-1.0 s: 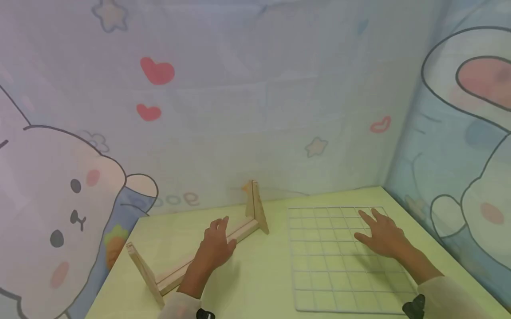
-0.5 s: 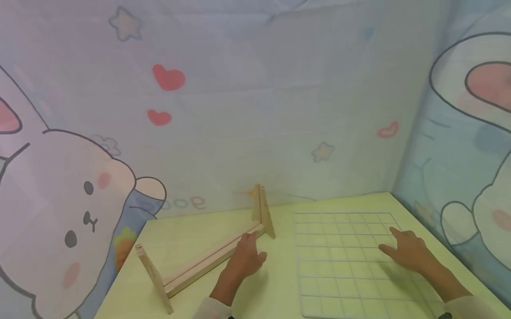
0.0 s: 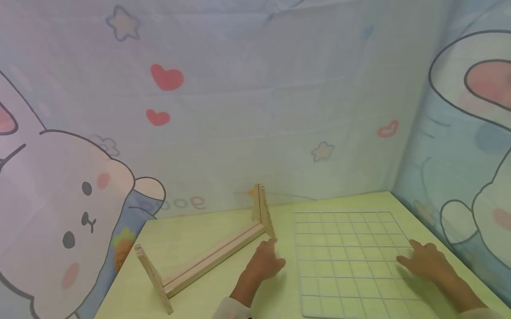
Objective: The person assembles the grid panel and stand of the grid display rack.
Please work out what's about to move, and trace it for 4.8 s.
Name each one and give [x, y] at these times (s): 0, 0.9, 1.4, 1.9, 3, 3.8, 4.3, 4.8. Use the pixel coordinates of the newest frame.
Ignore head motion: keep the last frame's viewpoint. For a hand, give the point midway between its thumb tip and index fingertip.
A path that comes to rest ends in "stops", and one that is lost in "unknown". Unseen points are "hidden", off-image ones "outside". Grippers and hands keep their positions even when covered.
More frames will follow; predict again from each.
white wire grid panel: [354, 260] [354, 260] [355, 260] [355, 262] [354, 262] [354, 241] [354, 234] [352, 231]
left hand: [276, 244] [299, 256] [298, 254] [298, 260] [301, 257] [294, 238] [292, 228] [288, 226]

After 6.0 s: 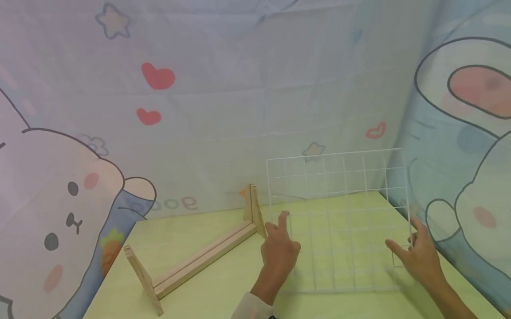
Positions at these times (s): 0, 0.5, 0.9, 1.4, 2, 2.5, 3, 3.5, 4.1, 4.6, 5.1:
white wire grid panel: [343, 226] [342, 213] [340, 212] [344, 212] [347, 210] [352, 208] [353, 209] [357, 206] stops
left hand: [285, 224] [283, 215] [281, 213] [282, 212] [282, 210] [283, 210] [284, 210] [273, 212] [205, 221] [146, 235] [138, 246]
right hand: [387, 222] [391, 215] [388, 212] [367, 207] [347, 207] [348, 206] [348, 205] [352, 203] stops

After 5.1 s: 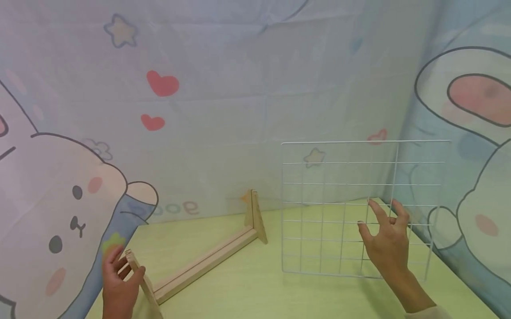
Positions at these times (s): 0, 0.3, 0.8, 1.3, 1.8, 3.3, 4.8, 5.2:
wooden rack stand: [207, 266] [207, 265] [207, 265] [213, 266] [223, 264] [265, 266] [288, 268] [289, 267]
left hand: [140, 249] [141, 253] [142, 253] [148, 251] [158, 246] [200, 233] [223, 233] [223, 233]

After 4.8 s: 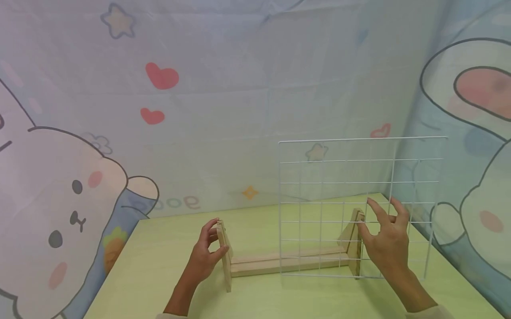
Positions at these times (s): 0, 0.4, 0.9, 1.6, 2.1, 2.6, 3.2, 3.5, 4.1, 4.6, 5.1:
white wire grid panel: [359, 212] [359, 209] [352, 196] [345, 179] [331, 166] [312, 157] [292, 149] [289, 149] [289, 150] [288, 156] [287, 157]
right hand: [357, 208] [358, 206] [352, 194] [344, 178] [332, 166] [316, 159] [300, 153] [297, 153] [296, 154] [294, 159] [294, 160]

